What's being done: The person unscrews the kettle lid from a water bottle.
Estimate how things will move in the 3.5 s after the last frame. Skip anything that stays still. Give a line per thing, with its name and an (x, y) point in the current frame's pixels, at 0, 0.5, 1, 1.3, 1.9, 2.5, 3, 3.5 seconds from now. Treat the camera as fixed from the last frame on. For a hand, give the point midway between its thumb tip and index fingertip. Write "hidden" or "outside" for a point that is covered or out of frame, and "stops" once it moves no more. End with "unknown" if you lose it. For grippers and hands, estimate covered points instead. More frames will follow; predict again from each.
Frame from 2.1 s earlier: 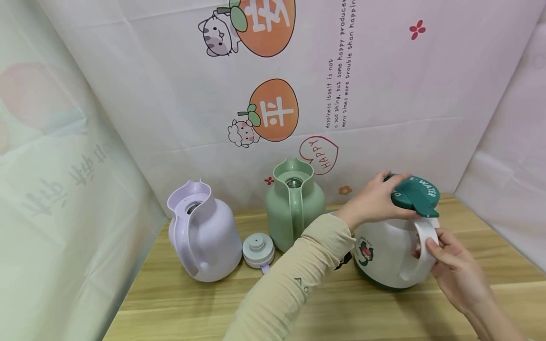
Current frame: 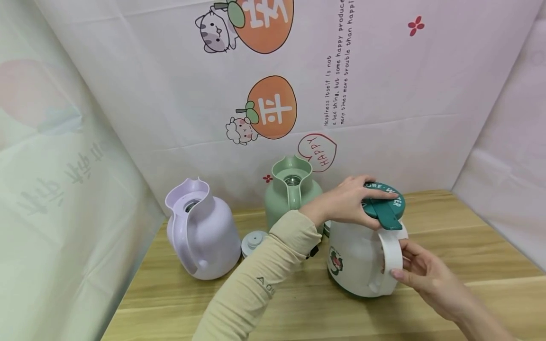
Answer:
left hand: (394, 212) (390, 213) (385, 214) (385, 213) (390, 211) (385, 209) (379, 208) (380, 202)
right hand: (395, 260) (390, 262) (384, 264) (385, 263) (383, 262) (386, 262) (384, 264) (381, 264)

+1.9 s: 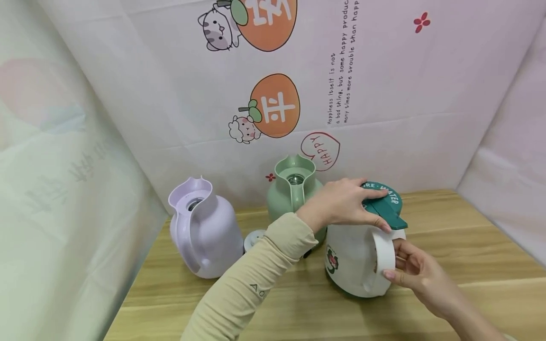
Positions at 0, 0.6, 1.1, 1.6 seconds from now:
left hand: (394, 211) (389, 209) (383, 208) (384, 201)

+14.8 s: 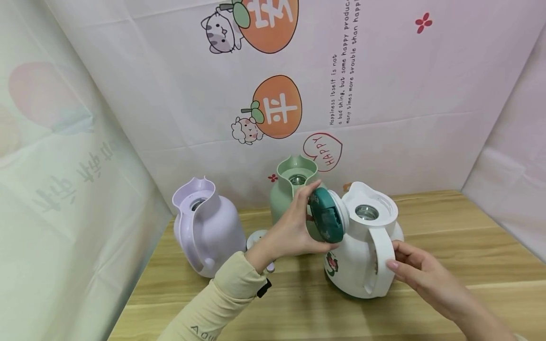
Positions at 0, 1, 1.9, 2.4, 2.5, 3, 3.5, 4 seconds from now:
teal and white kettle lid: (328, 214) (323, 236) (324, 243) (317, 257) (313, 258) (303, 264) (298, 271) hidden
left hand: (334, 214) (331, 239) (315, 234) (303, 249) (301, 253) (291, 265) (287, 272) unknown

